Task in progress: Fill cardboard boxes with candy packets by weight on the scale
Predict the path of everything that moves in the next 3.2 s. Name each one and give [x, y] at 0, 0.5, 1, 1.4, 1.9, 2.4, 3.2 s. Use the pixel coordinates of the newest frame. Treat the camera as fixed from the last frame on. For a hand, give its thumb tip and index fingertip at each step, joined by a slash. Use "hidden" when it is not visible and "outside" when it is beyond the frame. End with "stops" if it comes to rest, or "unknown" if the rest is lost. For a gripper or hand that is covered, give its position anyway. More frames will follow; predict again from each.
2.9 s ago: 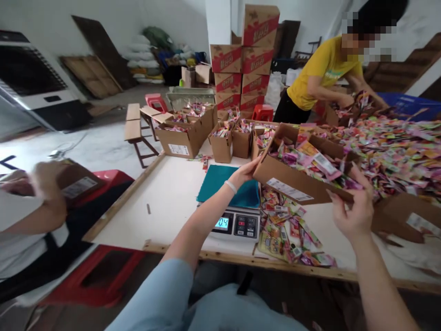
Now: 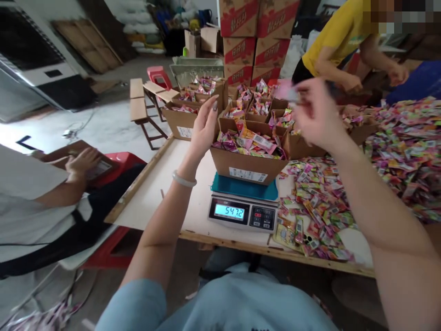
open cardboard candy box with white label: [248, 154] [248, 154] [248, 154] [248, 154] [177, 141] [90, 167] [90, 167]
open cardboard candy box: [233, 112] [233, 112] [233, 112] [233, 112] [233, 112] [233, 112] [226, 122]
right hand: [296, 107]/[297, 96] [309, 198]/[321, 193] [335, 176]/[343, 185] [297, 165]/[307, 135] [187, 145]/[191, 138] [206, 137]/[209, 120] [225, 118]/[230, 121]

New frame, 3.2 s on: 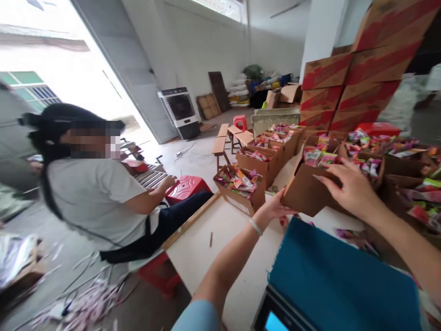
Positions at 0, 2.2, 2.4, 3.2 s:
open cardboard candy box: [314, 179] [398, 329] [392, 314] [392, 314]

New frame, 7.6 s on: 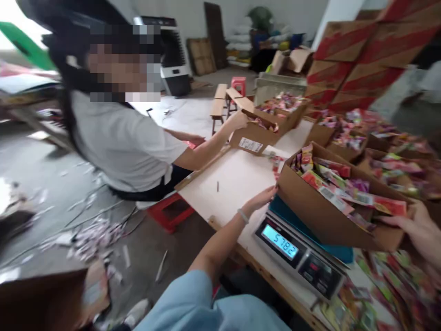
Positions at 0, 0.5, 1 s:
open cardboard candy box: [341, 198] [314, 168] [289, 139]

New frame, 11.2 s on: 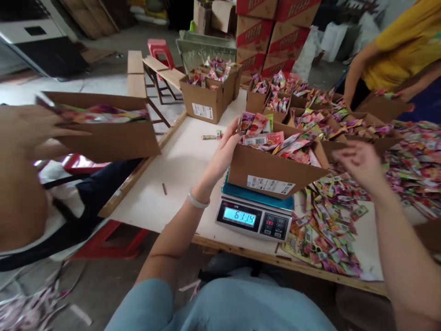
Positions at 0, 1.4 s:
left hand: [240, 133]/[244, 116] [252, 129]/[250, 107]
right hand: [331, 155]/[339, 141] [312, 139]/[312, 128]

